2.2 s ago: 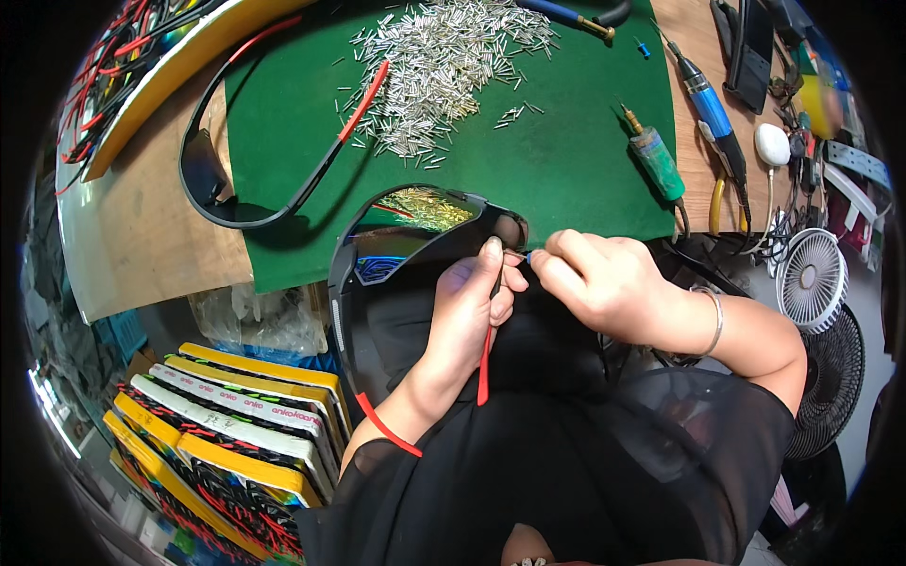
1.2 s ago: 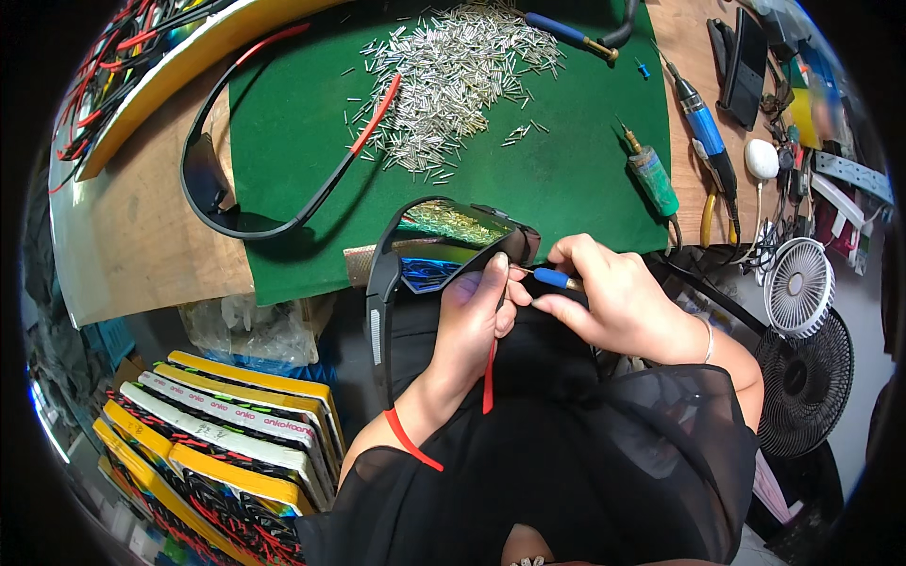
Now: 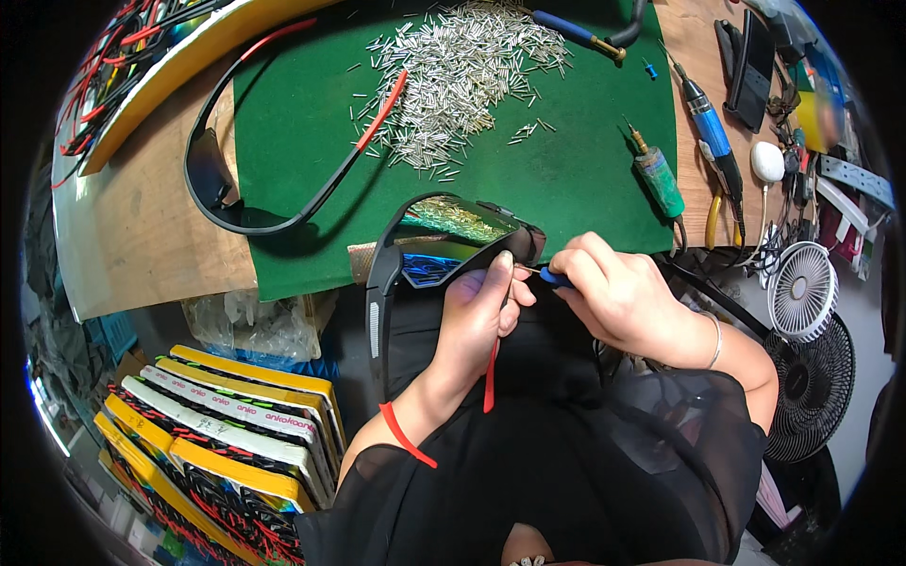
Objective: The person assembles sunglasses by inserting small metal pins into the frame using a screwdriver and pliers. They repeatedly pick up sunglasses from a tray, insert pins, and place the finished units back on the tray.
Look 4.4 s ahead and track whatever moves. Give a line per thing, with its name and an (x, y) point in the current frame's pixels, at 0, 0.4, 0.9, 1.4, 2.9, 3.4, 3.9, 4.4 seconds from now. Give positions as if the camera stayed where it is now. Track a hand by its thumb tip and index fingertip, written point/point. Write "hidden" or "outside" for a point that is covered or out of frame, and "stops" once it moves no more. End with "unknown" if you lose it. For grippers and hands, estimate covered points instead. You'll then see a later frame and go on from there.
black sunglasses with red tips: (443, 236) (446, 235) (443, 234) (413, 219) (378, 232) (398, 263) (440, 323) (445, 324)
blue and brass screwdriver: (555, 277) (563, 278) (556, 276) (595, 279) (545, 90) stops
blue and black electric rotary tool: (711, 130) (711, 130) (711, 130) (711, 130) (709, 83) (699, 79) stops
yellow-handled pliers: (721, 211) (721, 211) (721, 211) (721, 211) (721, 211) (716, 184) (561, 324) (550, 321)
left hand: (498, 252)/(524, 275) (497, 250)/(522, 273) (499, 251)/(522, 273) (496, 269)/(519, 281) (480, 261)/(495, 269) (476, 250)/(492, 251) (452, 273)/(470, 269) (457, 271)/(476, 279)
right hand: (553, 289)/(573, 275) (554, 289)/(570, 268) (553, 293)/(573, 276) (597, 289)/(602, 264) (687, 119)/(708, 116) (709, 201)/(720, 211) (549, 345)/(546, 299) (535, 331)/(536, 290)

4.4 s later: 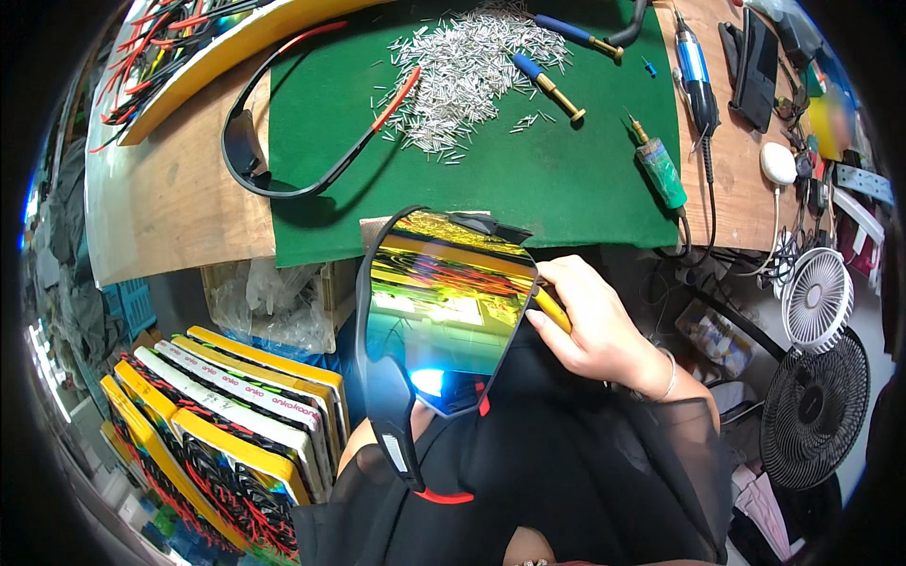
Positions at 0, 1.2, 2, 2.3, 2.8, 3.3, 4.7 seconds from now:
black sunglasses with red tips: (446, 300) (339, 221) (540, 237) (542, 197) (524, 205) (456, 253) (443, 219)
yellow-handled pliers: (549, 304) (645, 288) (745, 204) stops
left hand: (461, 248)/(480, 260) (438, 229)/(456, 231) (512, 269)/(527, 255) (517, 284)/(532, 260) (519, 284)/(535, 268) (504, 259)/(521, 278) (507, 252)/(527, 272)
right hand: (536, 315)/(536, 272) (645, 305)/(653, 265) (550, 237)/(537, 212) (549, 226)/(540, 213) (542, 235)/(535, 221) (521, 251)/(519, 239) (584, 172)/(576, 134)

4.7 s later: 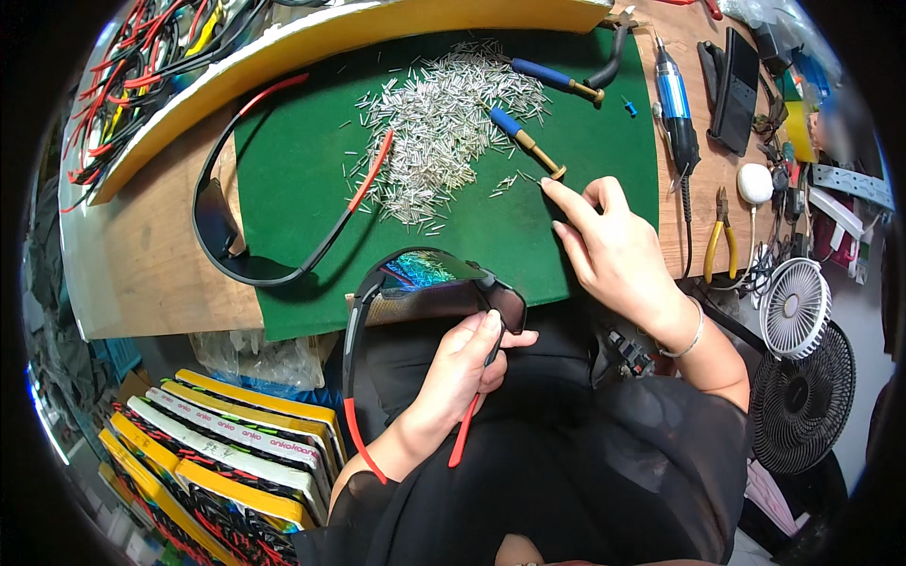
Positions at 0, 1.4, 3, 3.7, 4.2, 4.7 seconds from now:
black sunglasses with red tips: (425, 280) (454, 243) (467, 239) (491, 245) (492, 269) (508, 334)
green electric screwdriver: hidden (555, 339) hidden hidden (612, 187) (637, 195)
left hand: (490, 310)/(510, 325) (490, 303)/(511, 324) (493, 299)/(514, 321) (494, 296)/(516, 312) (503, 331)/(517, 308) (497, 339)/(504, 316)
right hand: (564, 226)/(555, 188) (564, 345)/(544, 323) (553, 338)/(541, 316) (558, 337)/(533, 307) (594, 223)/(612, 165) (525, 311)/(515, 289)

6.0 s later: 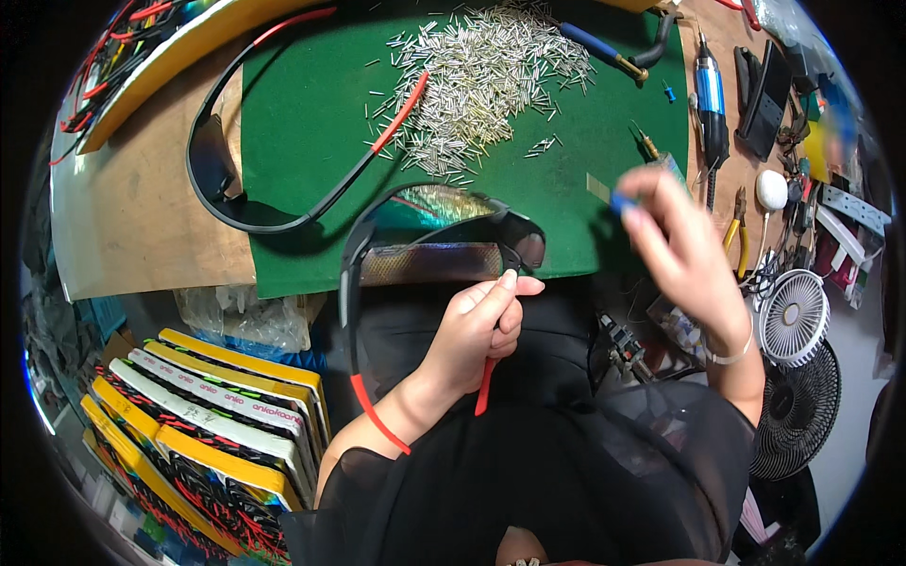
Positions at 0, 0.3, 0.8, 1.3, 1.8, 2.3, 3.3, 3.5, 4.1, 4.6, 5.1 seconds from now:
black sunglasses with red tips: (432, 226) (441, 228) (447, 230) (450, 280) (456, 278) (468, 307) (454, 250) (467, 307) (487, 319) (223, 155) (204, 168)
black sunglasses with red tips: (214, 167) (214, 167) (214, 167) (214, 167) (214, 167) (214, 167) (214, 167) (214, 167) (214, 167) (214, 167) (209, 202)
blue and brass screwdriver: (624, 204) (565, 277) (562, 278) (548, 275) (553, 274) (544, 274) (520, 276) (612, 235) (615, 169) (576, 139) (575, 112)
left hand: (510, 275)/(537, 288) (505, 271)/(532, 288) (507, 269)/(532, 289) (515, 272)/(524, 308) (518, 270)/(523, 305) (506, 282)/(512, 315) (472, 236)/(458, 191) (470, 259)/(474, 230) (493, 281)/(489, 230) (189, 134)/(201, 140) (204, 161)/(187, 127)
right hand: (623, 212)/(623, 196) (567, 285)/(554, 262) (562, 286)/(555, 264) (569, 294)/(573, 283) (553, 282)/(571, 280) (551, 287)/(574, 306) (514, 298)/(497, 296) (574, 262)/(576, 252) (559, 212)/(558, 180) (574, 147)/(575, 120) (577, 158)/(592, 115)

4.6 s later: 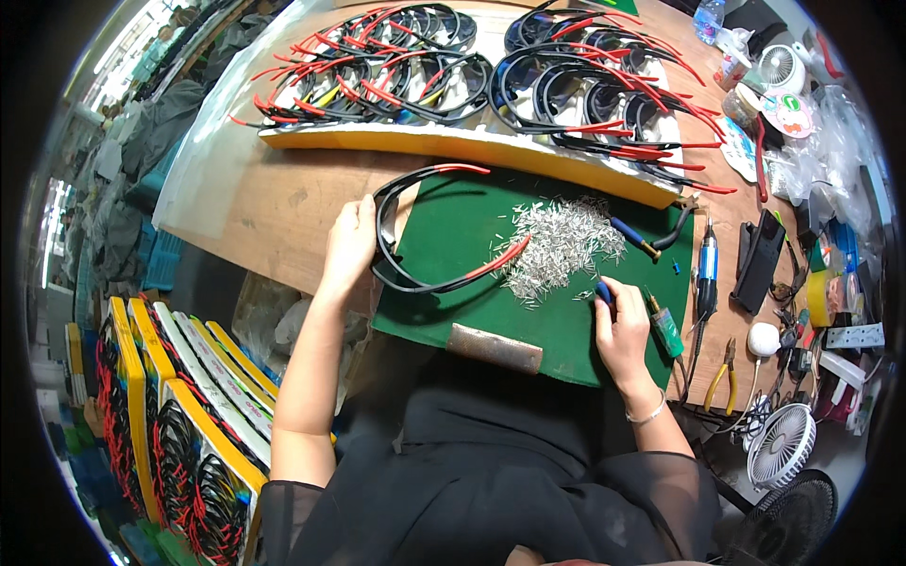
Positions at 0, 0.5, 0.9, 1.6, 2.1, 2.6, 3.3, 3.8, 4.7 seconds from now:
black sunglasses with red tips: (384, 226) (378, 226) (428, 38) (496, 33) (503, 37) (493, 29) stops
black sunglasses with red tips: (388, 241) (376, 249) (423, 55) (498, 41) (510, 45) (503, 33) stops
blue and brass screwdriver: (604, 293) (606, 275) (619, 285) stops
black sunglasses with red tips: hidden hidden hidden (473, 90) (473, 90) (473, 90) (422, 45) (351, 202) (359, 204)
black sunglasses with red tips: hidden hidden hidden hidden hidden (480, 91) (435, 59) (364, 215) (373, 210)
left hand: (373, 199)/(370, 207) (385, 223)/(377, 194) (435, 32)/(434, 26) (494, 33)/(476, 25) (493, 35)/(477, 23) (469, 130)/(458, 101) (403, 78)/(398, 62) (332, 257)/(331, 237) (346, 260)/(341, 235)
right hand: (603, 299)/(606, 281) (604, 307)/(616, 278) (586, 343)/(591, 326) (578, 342)/(580, 331) (578, 338)/(580, 327) (584, 343)/(585, 333) (588, 337)/(588, 330) (587, 267)/(587, 259) (508, 117)/(515, 120)

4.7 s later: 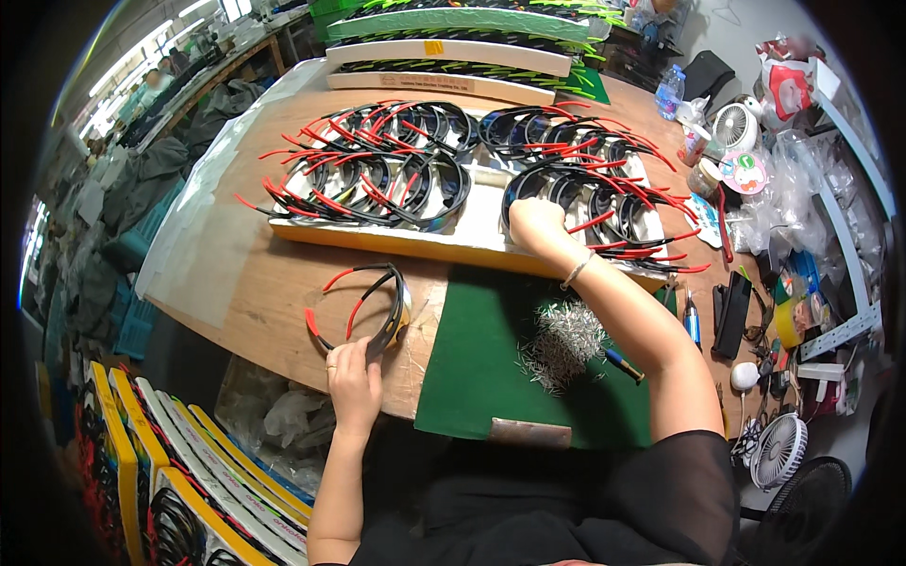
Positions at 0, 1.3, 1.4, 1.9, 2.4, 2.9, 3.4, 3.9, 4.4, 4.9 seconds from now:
blue and brass screwdriver: (623, 364) (623, 364) (623, 364) (623, 364) (623, 364) (623, 364) (613, 354) (624, 444) (604, 450) (596, 447)
black sunglasses with red tips: (388, 308) (306, 279) (335, 299) (555, 436) (596, 458) (575, 398) (521, 427) stops
black sunglasses with red tips: (398, 314) (353, 323) stops
left hand: (373, 362)/(368, 339) (292, 330)/(283, 318) (307, 334)/(298, 322) (511, 434)/(521, 434) (531, 446)/(545, 442) (576, 449)/(592, 454) (571, 449)/(582, 460) stops
right hand: (517, 222)/(521, 223) (598, 419)/(596, 404) (601, 420)/(598, 406) (624, 387)/(602, 385) (662, 429)/(651, 425) (586, 479)/(580, 471) (613, 363)/(620, 350) (624, 446)/(622, 438) (604, 456)/(602, 447) (609, 454)/(607, 442)

